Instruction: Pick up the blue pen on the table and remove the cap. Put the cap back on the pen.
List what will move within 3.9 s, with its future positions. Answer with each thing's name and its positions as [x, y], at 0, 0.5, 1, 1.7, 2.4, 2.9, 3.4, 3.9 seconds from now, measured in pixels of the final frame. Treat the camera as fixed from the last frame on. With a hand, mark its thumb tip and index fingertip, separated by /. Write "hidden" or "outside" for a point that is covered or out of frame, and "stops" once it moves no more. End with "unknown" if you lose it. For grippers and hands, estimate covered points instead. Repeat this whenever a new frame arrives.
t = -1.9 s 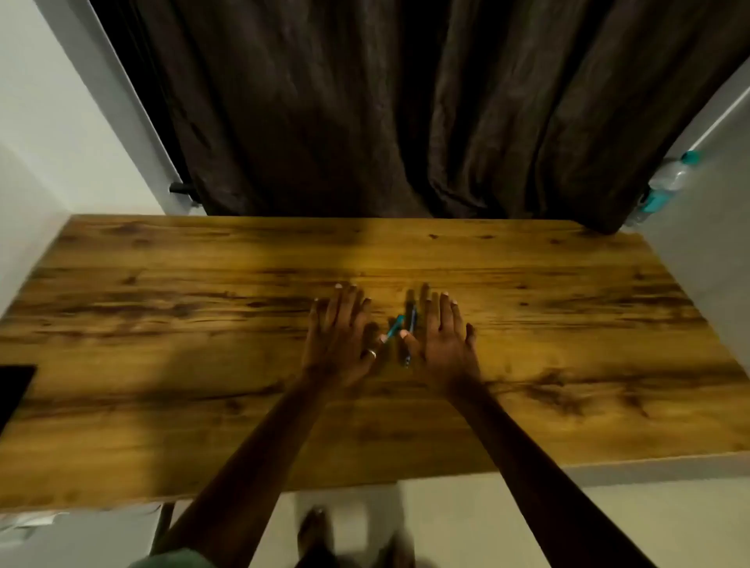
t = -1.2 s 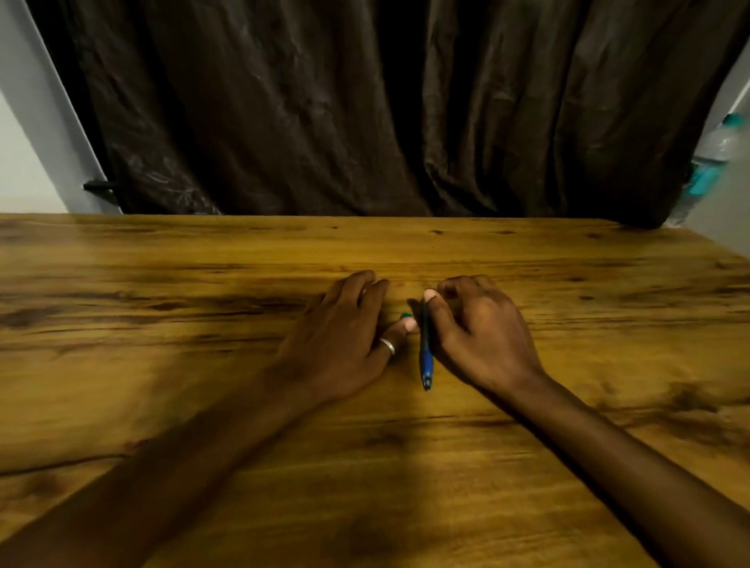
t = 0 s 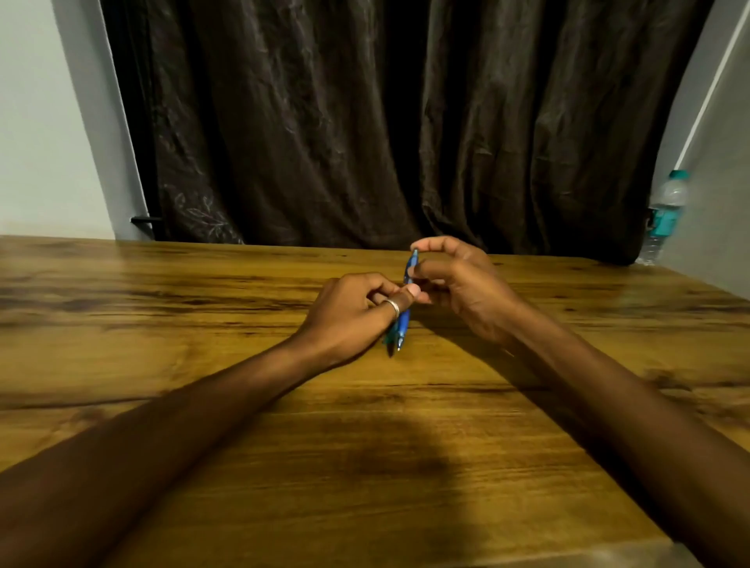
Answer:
blue mechanical pencil (pen): [407, 301] [388, 316] [391, 316] [376, 297] [380, 294] [370, 290] [371, 287] [379, 290]
small dark pencil end cap: [415, 253] [422, 282] [436, 274] [420, 309] [421, 314] [421, 314] [421, 314] hidden
tiny white pencil eraser: hidden hidden [427, 285] [402, 262] [427, 280] [437, 287] [425, 325] [429, 327]
left hand: [414, 288]/[407, 301] [405, 303]/[402, 314] [406, 301]/[399, 316] [393, 281]/[388, 298] [399, 293]/[402, 296] [389, 285]/[390, 290] [384, 280]/[388, 280] [411, 299]/[389, 300]
right hand: [410, 274]/[410, 251] [421, 277]/[419, 281] [436, 272]/[434, 274] [419, 313]/[420, 311] [427, 276]/[423, 284] [439, 286]/[432, 289] [424, 314]/[428, 325] [433, 252]/[435, 292]

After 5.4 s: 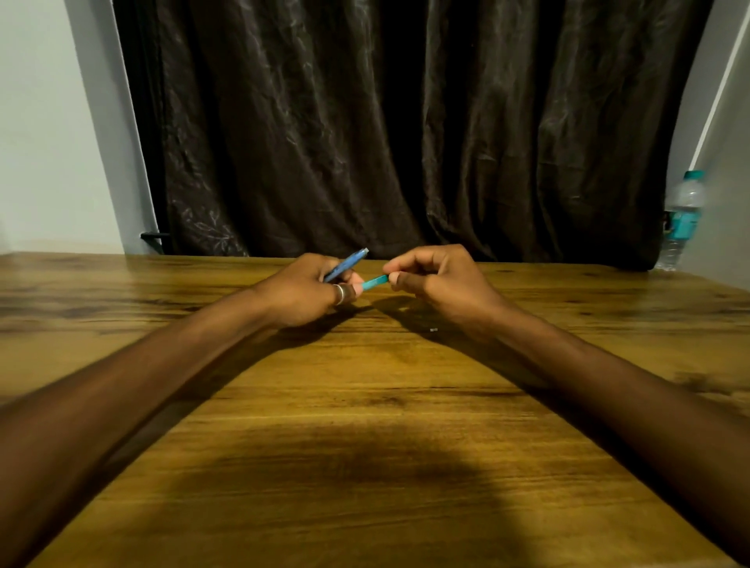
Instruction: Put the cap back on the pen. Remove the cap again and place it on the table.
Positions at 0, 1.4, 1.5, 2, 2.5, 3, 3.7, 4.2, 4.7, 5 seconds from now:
blue mechanical pencil (pen): [332, 274] [318, 267] [318, 268] [326, 270] [327, 254] [323, 242] [333, 267] [325, 274] [340, 301] [339, 295]
teal pencil lead case: [373, 283] [347, 278] [348, 279] [359, 280] [356, 272] [354, 266] [370, 285] [347, 296] [365, 325] [356, 332]
small teal lead case cap: [388, 278] [366, 317] stops
left hand: [363, 285]/[366, 287] [343, 278]/[341, 282] [344, 278]/[344, 281] [354, 280]/[354, 286] [355, 270]/[357, 270] [352, 260]/[347, 244] [365, 285]/[367, 281] [355, 289]/[348, 298] [368, 317]/[358, 324] [377, 306]/[368, 307]
right hand: [393, 278]/[385, 270] [369, 319]/[356, 313] [370, 320]/[356, 312] [381, 280]/[375, 272] [384, 287]/[380, 274] [378, 297]/[372, 282] [392, 278]/[388, 268] [412, 269]/[406, 259] [426, 259]/[422, 251] [426, 260]/[421, 250]

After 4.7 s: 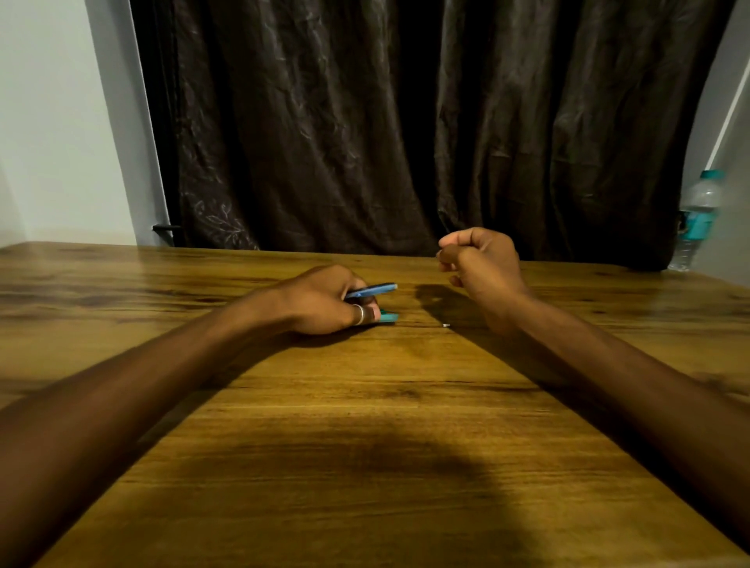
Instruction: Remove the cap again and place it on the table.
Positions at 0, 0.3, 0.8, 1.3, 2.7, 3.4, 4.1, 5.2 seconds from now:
blue mechanical pencil (pen): [354, 294] [354, 288] [340, 279] [337, 292] [343, 295] [340, 295] [341, 297] [322, 272]
teal pencil lead case: [379, 319] [369, 325] [369, 325] [369, 325] [369, 325] [369, 325] [371, 323] [351, 290]
left hand: [382, 311]/[371, 318] [392, 299]/[381, 301] [370, 270]/[383, 261] [378, 281]/[389, 268] [384, 284]/[387, 264] [379, 290]/[382, 275] [369, 322]/[366, 320] [347, 294]/[339, 289]
right hand: [441, 254]/[437, 246] [440, 255]/[435, 245] [432, 256]/[430, 240] [430, 248]/[428, 235] [394, 271]/[393, 254] [406, 266]/[404, 252] [396, 291]/[386, 284] [380, 314]/[369, 312]

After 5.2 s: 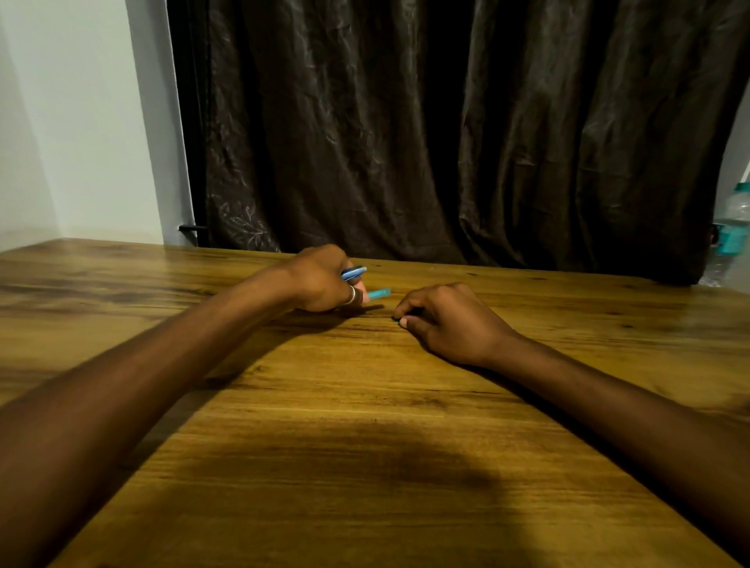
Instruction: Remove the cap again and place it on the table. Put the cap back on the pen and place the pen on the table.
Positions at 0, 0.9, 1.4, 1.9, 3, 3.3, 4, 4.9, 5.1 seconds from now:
blue mechanical pencil (pen): [346, 276] [354, 281] [359, 277] [360, 277] [362, 296] [369, 280] [384, 291] [386, 301] [387, 303]
teal pencil lead case: [374, 295] [386, 298] [398, 289] [398, 292] [388, 316] [381, 320] stops
small teal lead case cap: [397, 320] [409, 296] [416, 281] [414, 286] [402, 314] stops
tiny white pencil eraser: [470, 334] [470, 334] [470, 334] [470, 334] [470, 334] [470, 334] hidden [423, 287] [424, 290]
left hand: [370, 299]/[362, 294] [382, 299]/[379, 301] [389, 296]/[390, 298] [387, 296]/[389, 299] [392, 319]/[378, 317] [407, 281]/[383, 290] [401, 281]/[413, 277] [407, 291]/[417, 277] [409, 293]/[417, 276]
right hand: [403, 320]/[392, 318] [427, 291]/[421, 289] [423, 281]/[418, 271] [419, 291]/[418, 269] [458, 266]/[455, 264] [469, 311]/[464, 316] [454, 289]/[449, 290] [430, 290]/[427, 271] [429, 292]/[426, 274]

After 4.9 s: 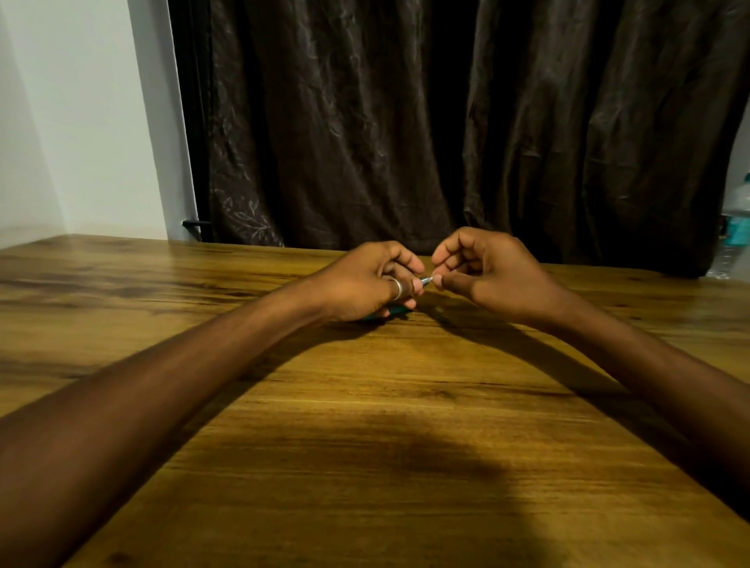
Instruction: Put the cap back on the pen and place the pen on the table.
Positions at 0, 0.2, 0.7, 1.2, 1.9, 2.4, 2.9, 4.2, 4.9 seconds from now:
blue mechanical pencil (pen): [393, 294] [394, 296] [392, 298] [379, 286] [380, 289] [373, 297] [377, 295] [414, 269] [444, 271]
small dark pencil end cap: hidden hidden [419, 327] [419, 327] [425, 288] [429, 263] [424, 271] [452, 248] [469, 233]
tiny white pencil eraser: [430, 279] [431, 282] [430, 285] [406, 277] [412, 275] [421, 270] hidden hidden hidden
left hand: [413, 283]/[423, 270] [415, 286]/[423, 269] [411, 292]/[417, 270] [394, 285]/[394, 267] [400, 281]/[406, 276] [410, 276]/[419, 275] [413, 278]/[423, 274] [409, 273]/[419, 284] [449, 278]/[454, 301]
right hand: [436, 282]/[434, 263] [435, 285]/[433, 266] [433, 289]/[431, 267] [418, 306]/[425, 302] [426, 299]/[421, 301] [431, 264]/[429, 260] [431, 273]/[424, 267] [455, 238]/[447, 239] [456, 209]/[435, 220]

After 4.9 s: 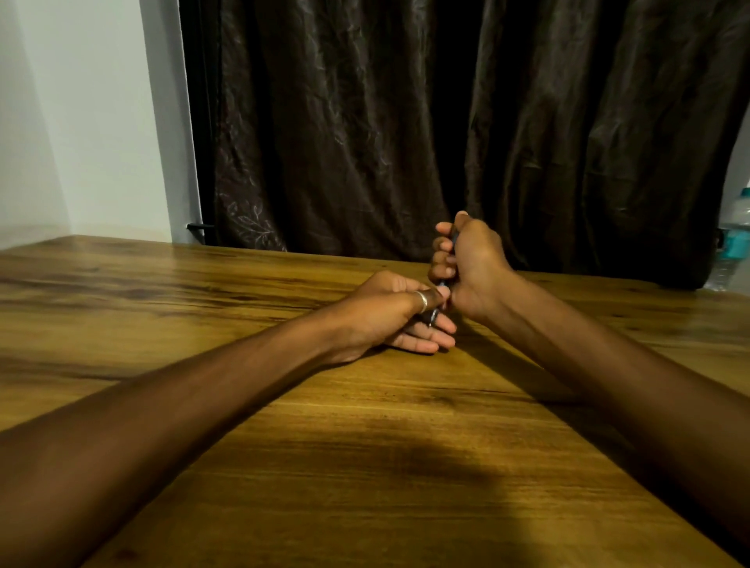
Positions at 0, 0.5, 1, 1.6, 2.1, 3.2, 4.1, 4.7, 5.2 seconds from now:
blue mechanical pencil (pen): [445, 279] [467, 281] [466, 284] [467, 284] [469, 284] [469, 281] [474, 280] [473, 281] [469, 274]
small dark pencil end cap: [469, 242] [479, 232] [482, 235] [483, 234] [485, 232] [484, 229] stops
left hand: [451, 286]/[455, 308] [447, 262]/[471, 317] [439, 258]/[468, 323] [444, 260]/[472, 324] [446, 262]/[472, 323] [445, 261]/[473, 323] [454, 357]/[481, 322] [461, 357]/[482, 321] [469, 308]/[472, 316]
right hand: [458, 218]/[438, 228] [478, 225]/[461, 231] [477, 231]/[462, 231] [481, 228]/[463, 227] [482, 228]/[463, 226] [484, 222]/[463, 226] [486, 223]/[470, 221] [484, 227]/[470, 222] [485, 212]/[461, 220]

